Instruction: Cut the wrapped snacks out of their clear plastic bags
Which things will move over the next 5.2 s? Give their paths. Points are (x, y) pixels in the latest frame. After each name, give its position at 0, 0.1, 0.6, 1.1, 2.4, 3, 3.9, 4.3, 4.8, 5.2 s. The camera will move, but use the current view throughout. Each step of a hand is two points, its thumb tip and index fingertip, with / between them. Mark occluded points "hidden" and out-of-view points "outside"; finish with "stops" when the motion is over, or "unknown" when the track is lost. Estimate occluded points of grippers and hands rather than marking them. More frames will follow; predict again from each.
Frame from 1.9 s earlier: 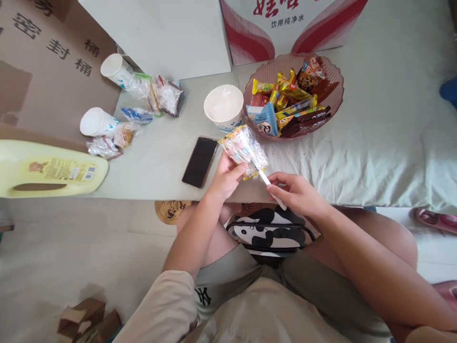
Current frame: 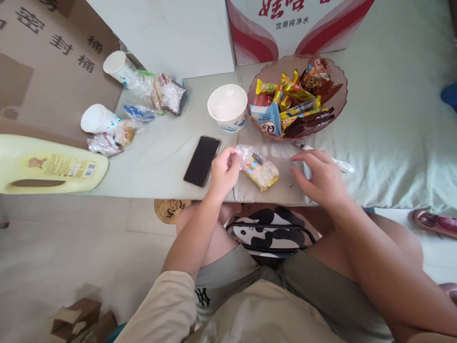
bunch of yellow snack bars: (260, 171) (265, 177) (271, 177) (275, 163) (275, 165) (271, 166) (271, 166) (271, 173) (280, 178) (306, 167)
clear plastic wrap: (256, 167) (260, 173) (263, 171) (270, 160) (265, 169) (261, 173) (271, 176) (274, 174) (273, 177) (266, 175)
left hand: (243, 155)/(241, 158) (242, 153)/(239, 158) (236, 151)/(230, 155) (239, 151)/(232, 140) (242, 165)/(244, 164) (234, 183)/(234, 191) (245, 162)/(243, 169) (245, 160)/(240, 166) (252, 159)/(249, 167) (244, 156)/(240, 159)
right hand: (294, 167)/(287, 161) (287, 175)/(276, 167) (304, 170)/(296, 176) (308, 161)/(306, 148) (299, 176)/(295, 173) (299, 178)/(298, 189) (310, 164)/(305, 159) (280, 182)/(267, 169) (279, 179)/(271, 167) (285, 172)/(292, 161)

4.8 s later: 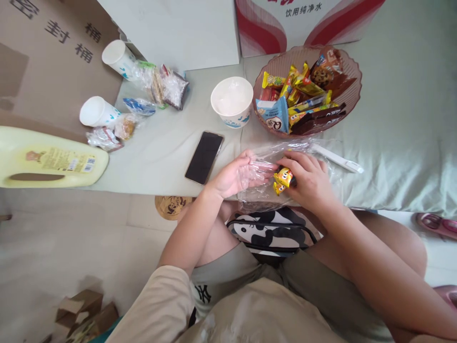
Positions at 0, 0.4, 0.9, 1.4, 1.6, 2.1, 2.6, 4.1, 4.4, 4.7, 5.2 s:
bunch of yellow snack bars: (285, 177) (313, 166) (356, 82) (323, 96) stops
clear plastic wrap: (278, 175) (271, 174) (289, 186) (275, 180) (269, 176) (264, 175) (269, 177) (273, 183) (295, 178) (302, 176) (287, 168)
left hand: (257, 156)/(253, 165) (248, 153)/(243, 156) (248, 154)/(244, 158) (246, 154)/(245, 160) (249, 154)/(248, 159) (235, 150)/(236, 150) (237, 149)/(232, 141) (257, 173)/(257, 177) (256, 175)/(258, 167) (264, 219)/(281, 186) (241, 159)/(242, 167)
right hand: (284, 178)/(275, 165) (291, 171)/(298, 160) (320, 108)/(331, 79) (299, 180)/(295, 182) (282, 191)/(276, 180) (289, 192)/(281, 185) (300, 193)/(292, 186) (295, 206)/(292, 198) unknown

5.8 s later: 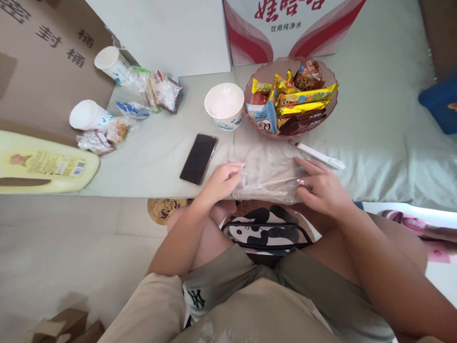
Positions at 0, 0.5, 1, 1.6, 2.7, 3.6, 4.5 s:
clear plastic wrap: (270, 176) (269, 166) (274, 169) (272, 171) (268, 185) (243, 210) (274, 167)
left hand: (239, 177)/(232, 187) (229, 156)/(228, 163) (232, 162)/(232, 167) (229, 171)/(227, 176) (239, 173)/(243, 160) (251, 205)/(260, 170) (265, 173)/(262, 176)
right hand: (299, 186)/(299, 195) (316, 165)/(311, 172) (321, 157)/(318, 159) (314, 151)/(314, 151) (287, 178)/(283, 159) (258, 232)/(249, 216) (281, 170)/(279, 165)

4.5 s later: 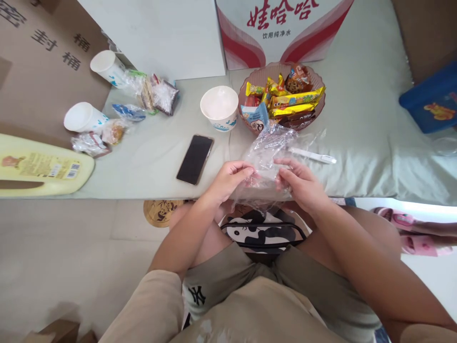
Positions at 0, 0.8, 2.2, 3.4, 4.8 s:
clear plastic wrap: (267, 166) (267, 156) (258, 189) (268, 190) (262, 185)
left hand: (259, 171)/(257, 175) (247, 169)/(238, 146) (246, 164)/(240, 169) (237, 172)/(241, 181) (267, 188)/(269, 183)
right hand: (274, 168)/(273, 164) (284, 177)/(295, 150) (269, 189)/(275, 185) (295, 176)/(290, 186) (268, 183)/(276, 178)

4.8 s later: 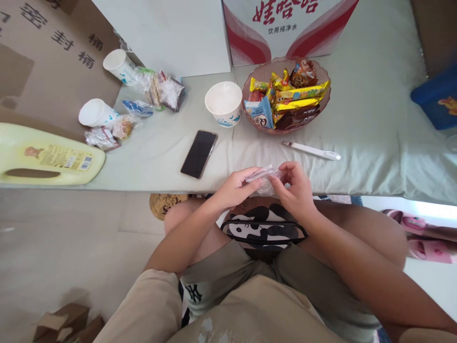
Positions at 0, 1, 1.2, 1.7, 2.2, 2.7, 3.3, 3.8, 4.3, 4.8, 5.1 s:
white utility knife: (312, 150) (312, 150) (312, 150) (312, 150) (312, 150) (312, 150) (306, 154) (277, 171) (297, 181) (312, 152) (313, 155)
clear plastic wrap: (263, 178) (230, 101) (227, 102) (220, 93) stops
dark brown snack packet: (172, 94) (172, 94) (172, 94) (172, 94) (171, 90) (192, 112) (253, 164) (260, 166) (265, 170) (266, 158) (263, 164)
clear plastic wrap: (170, 92) (170, 92) (170, 92) (169, 90) (168, 87) (188, 110) (253, 163) (259, 165) (266, 168) (266, 157) (259, 159)
left hand: (267, 181)/(269, 177) (223, 111)/(227, 106) (222, 114)/(227, 112) (212, 82)/(204, 83) (187, 101)/(169, 91) (188, 122)/(173, 99) (241, 171)/(246, 159) (252, 171)/(260, 171) (253, 169)/(258, 166) (260, 163)/(262, 156) (243, 155)/(242, 158)
right hand: (269, 177)/(277, 172) (266, 179)/(264, 184) (265, 177)/(264, 183) (257, 183)/(257, 189) (257, 186)/(257, 194) (264, 186)/(261, 191) (306, 157)/(304, 152) (277, 171)/(269, 165) (304, 185)/(293, 179) (311, 159)/(308, 151) (276, 174)/(269, 158)

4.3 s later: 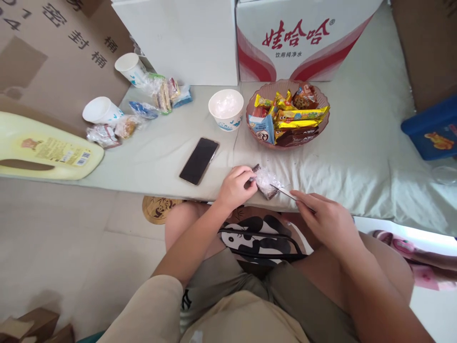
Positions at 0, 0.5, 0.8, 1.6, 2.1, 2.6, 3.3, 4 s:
white utility knife: (294, 197) (310, 170) stops
dark brown snack packet: (264, 183) (266, 172) (263, 178) (255, 185) (257, 184) (255, 182) (261, 174) (262, 172)
clear plastic wrap: (265, 181) (266, 171) (260, 173) (251, 182) (251, 179) (248, 178) (263, 171) (263, 175)
left hand: (252, 181)/(258, 179) (260, 175)/(262, 169) (244, 167)/(243, 169) (240, 170)/(232, 163) (245, 172)/(236, 160) (232, 165)/(224, 159) (224, 160)/(216, 156) (228, 187)/(232, 190)
right hand: (301, 201)/(291, 195) (309, 176)/(306, 168) (274, 189)/(268, 172) (268, 186)/(261, 187) (267, 180)/(257, 181) (265, 178)/(257, 177) (311, 170)/(308, 169) (304, 185)/(302, 188)

